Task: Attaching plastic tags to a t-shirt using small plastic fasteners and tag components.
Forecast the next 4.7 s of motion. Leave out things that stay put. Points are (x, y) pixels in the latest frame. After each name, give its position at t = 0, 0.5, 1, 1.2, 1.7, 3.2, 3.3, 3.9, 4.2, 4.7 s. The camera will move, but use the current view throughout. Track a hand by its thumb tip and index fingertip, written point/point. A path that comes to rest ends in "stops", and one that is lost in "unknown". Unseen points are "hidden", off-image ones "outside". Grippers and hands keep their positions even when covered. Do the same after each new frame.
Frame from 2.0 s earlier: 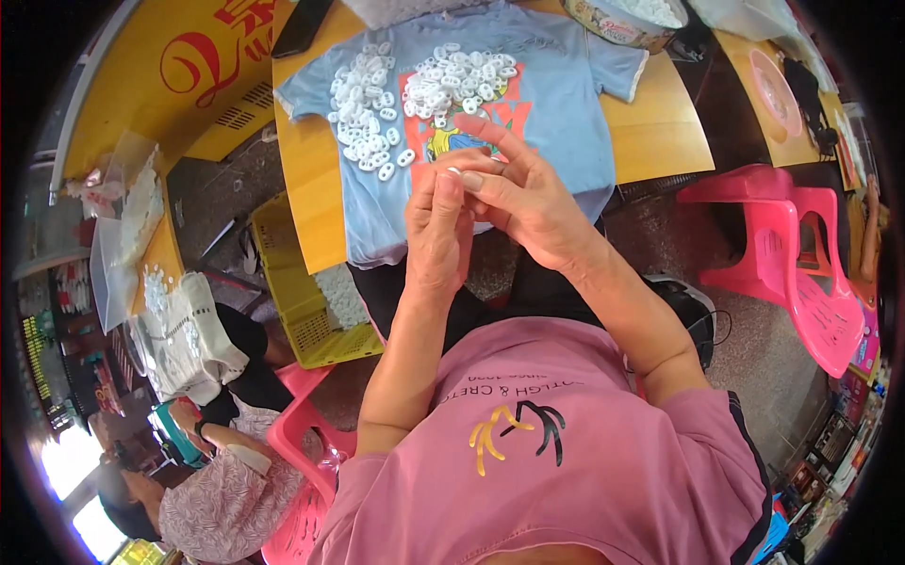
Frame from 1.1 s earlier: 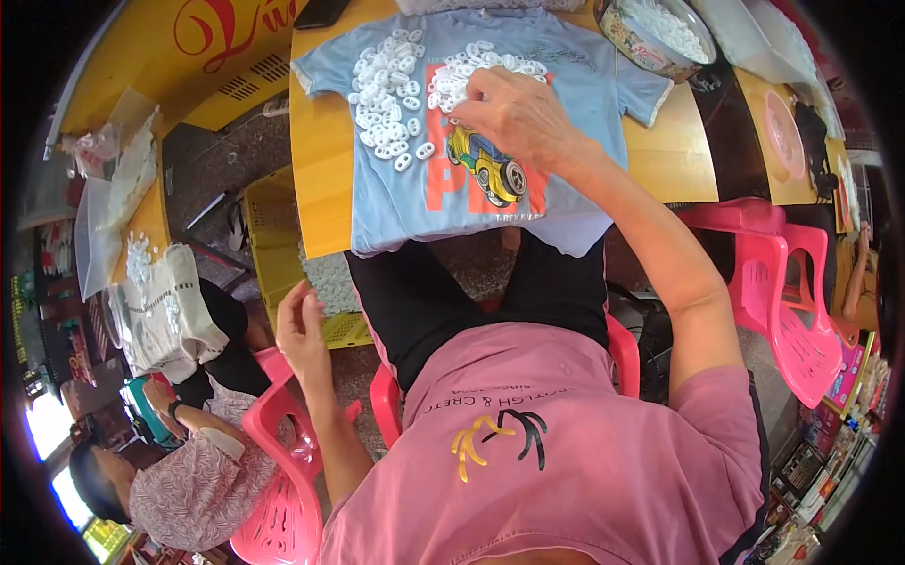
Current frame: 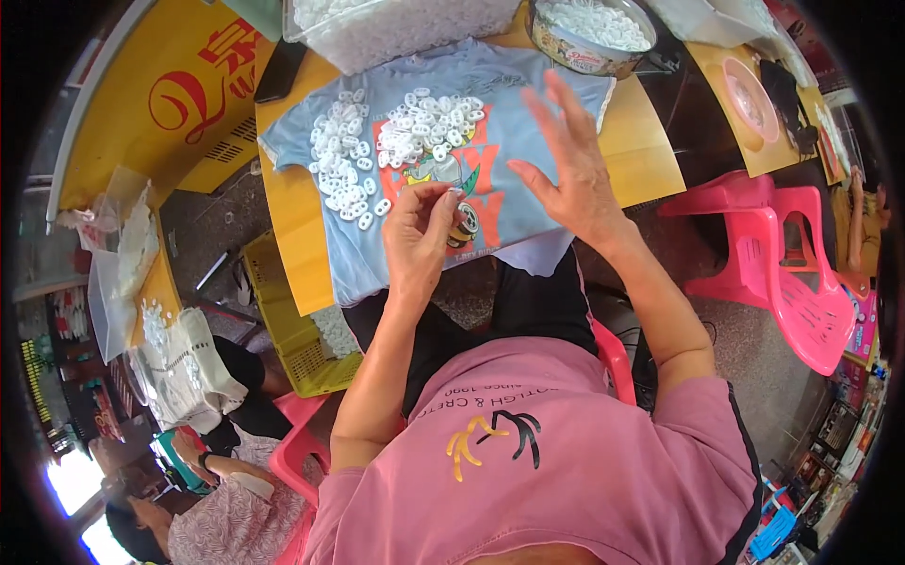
small white plastic insert: (455, 191) (442, 204) (449, 208) (455, 208) (467, 213) (466, 209) stops
left hand: (451, 195)/(448, 188) (437, 210)/(435, 199) (440, 215)/(440, 202) (447, 217)/(448, 204) (455, 222)/(456, 207) (457, 219)/(458, 206) (457, 220)/(458, 206) (457, 218)/(460, 203) stops
right hand: (521, 151)/(522, 127) (595, 91)/(598, 97) (551, 115)/(543, 105) (515, 104)/(505, 91) (499, 121)/(471, 110) (505, 135)/(494, 86) (503, 137)/(493, 86) (509, 146)/(507, 87) (525, 202)/(515, 140) (516, 160)/(514, 102)

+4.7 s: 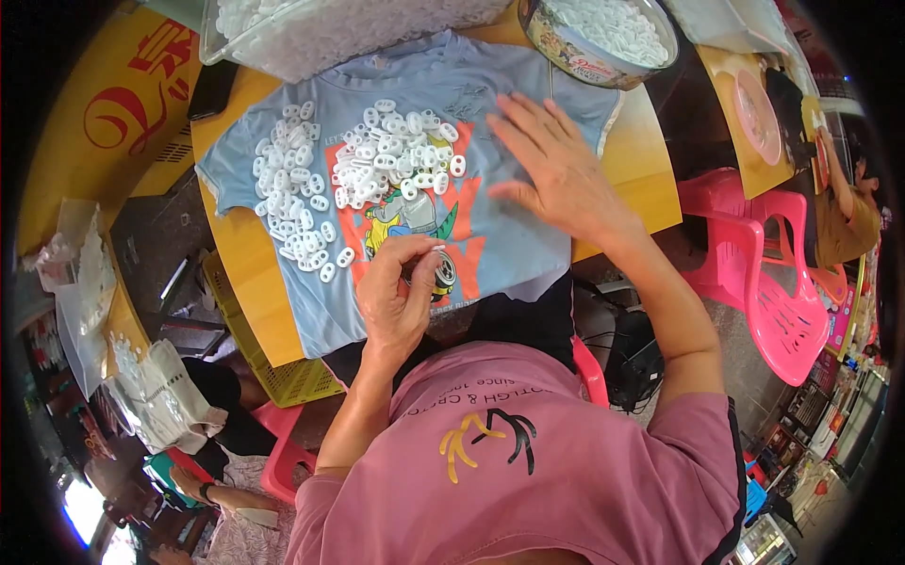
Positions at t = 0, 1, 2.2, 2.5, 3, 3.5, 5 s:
right hand: (499, 191)/(500, 118) (518, 231)/(506, 170) (522, 175)/(516, 134) (534, 177)/(533, 134) (519, 177)/(526, 126) (523, 136)/(525, 127) (516, 201)/(517, 190)

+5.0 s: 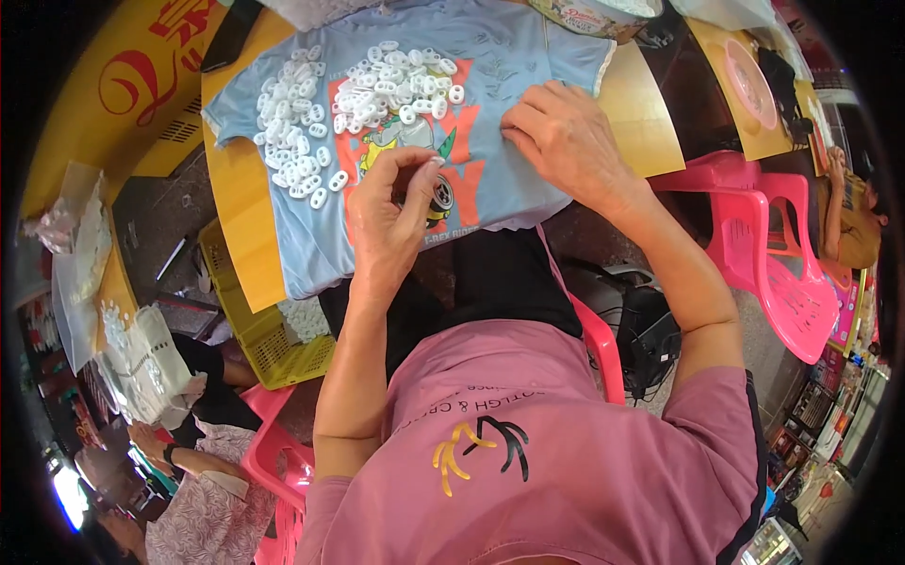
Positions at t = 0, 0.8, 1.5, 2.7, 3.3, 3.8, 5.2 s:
small white plastic insert: (437, 161) (407, 154) (418, 157) (424, 164) (415, 172) (432, 206) (396, 201)
left hand: (432, 168)/(431, 160) (407, 163)/(410, 150) (407, 165)/(412, 154) (421, 174)/(420, 171) (407, 176)/(412, 175) (424, 212)/(423, 208) (391, 206)/(394, 201)
right hand: (516, 133)/(516, 121) (463, 123)/(440, 114) (443, 134)/(428, 141) (434, 159)/(433, 160) (439, 164)/(436, 149) (445, 212)/(446, 206) (462, 105)/(451, 93)

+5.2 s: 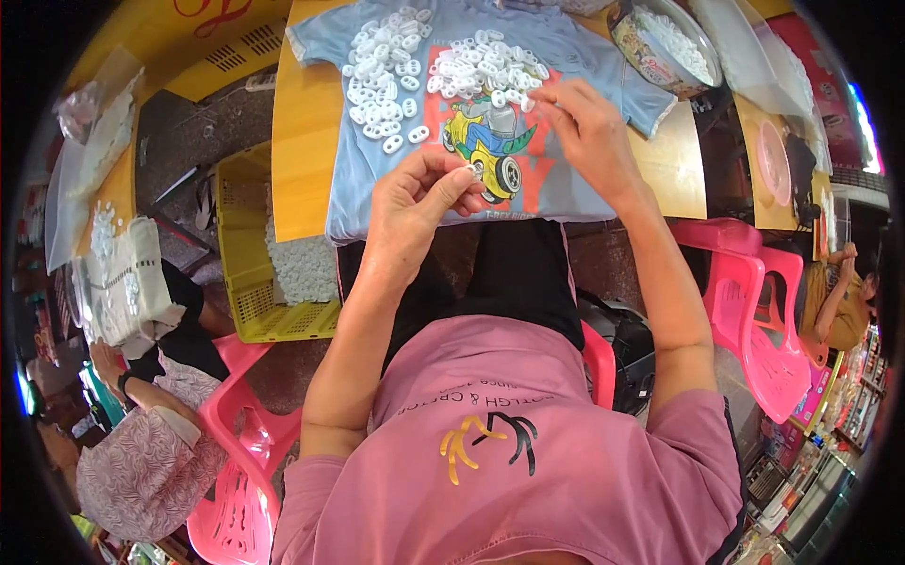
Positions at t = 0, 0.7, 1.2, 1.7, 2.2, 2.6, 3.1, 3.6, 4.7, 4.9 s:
small white plastic insert: (471, 169) (482, 144) (510, 141) (509, 139) (508, 137) (505, 137) hidden hidden hidden hidden
white oval two-hole plastic shell: (527, 102) (535, 119) (542, 135) (540, 133) (533, 132) (521, 135) (514, 134) (487, 172) (264, 255) hidden
left hand: (467, 172)/(467, 171) (479, 147)/(477, 148) (509, 142)/(501, 143) (509, 141)/(502, 143) (507, 138)/(501, 142) (505, 140)/(501, 144) (500, 146)/(497, 146) (482, 184)/(509, 155) (271, 261)/(270, 233) (262, 270)/(247, 253)
right hand: (547, 108)/(540, 94) (552, 118)/(535, 108) (564, 135)/(547, 121) (555, 140)/(546, 123) (550, 139)/(541, 121) (536, 144)/(532, 125) (528, 141)/(521, 129) (505, 172)/(500, 117) (541, 123)/(537, 108) (544, 107)/(541, 95)

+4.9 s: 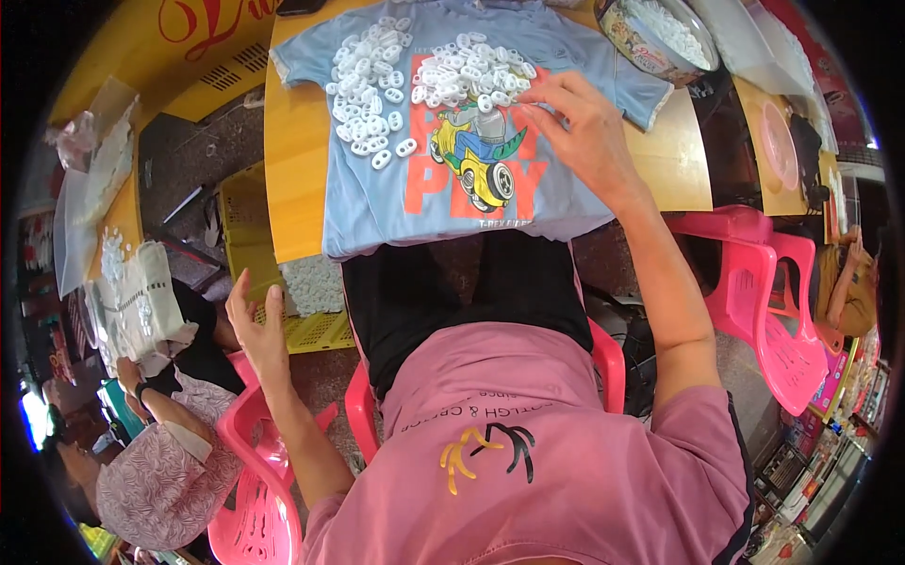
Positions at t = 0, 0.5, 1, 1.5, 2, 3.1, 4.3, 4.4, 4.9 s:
small white plastic insert: hidden hidden hidden hidden hidden (485, 101) (545, 186) (546, 191) (539, 202)
left hand: (268, 287)/(253, 271) (352, 267)/(351, 253) (436, 238)/(435, 219) (431, 230)/(436, 215) (440, 221)/(441, 206) (464, 148)/(468, 123) (540, 190)/(536, 186) (541, 197)/(536, 192) (534, 208)/(529, 202)
right hand: (535, 108)/(531, 96) (513, 129)/(516, 118) (508, 107)/(507, 95) (495, 109)/(501, 99) (489, 110)/(491, 104) (497, 108)/(496, 101) (570, 191)/(571, 174) (609, 165)/(614, 142) (603, 134)/(604, 124)

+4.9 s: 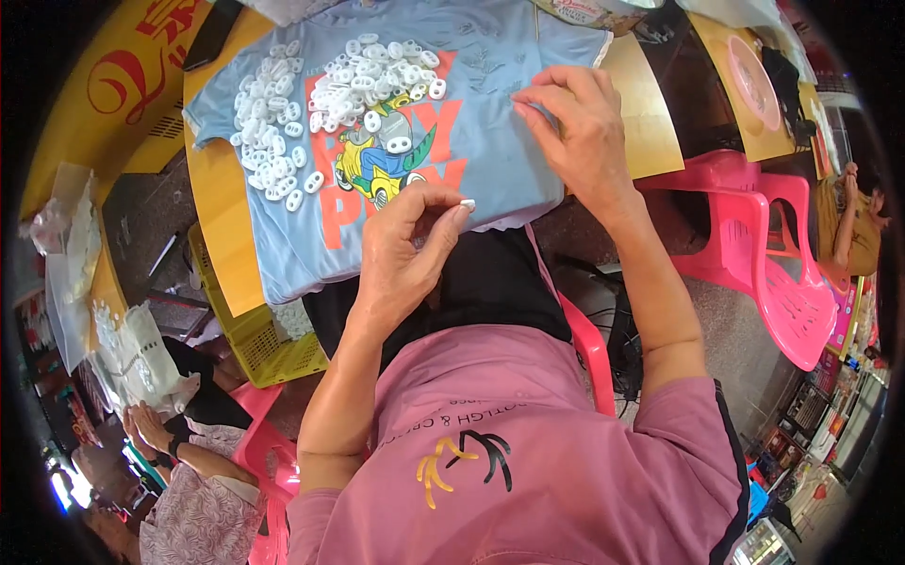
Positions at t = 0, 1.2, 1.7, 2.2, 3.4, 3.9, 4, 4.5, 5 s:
small white plastic insert: (467, 203) (440, 169) (454, 163) (440, 159) (433, 160) (403, 154) (402, 155) (415, 175) (421, 161)
left hand: (462, 212)/(457, 206) (438, 173)/(440, 172) (451, 169)/(451, 164) (438, 166)/(440, 160) (430, 167)/(430, 171) (398, 159)/(403, 160) (397, 160)/(404, 162) (410, 176)/(413, 182) (421, 168)/(420, 173)
right hand: (531, 108)/(529, 96) (511, 99)/(494, 88) (503, 135)/(477, 138) (471, 151)/(458, 151) (451, 155)/(445, 158) (448, 144)/(443, 140) (444, 147)/(442, 137) (438, 173)/(438, 163) (435, 171)/(441, 161)

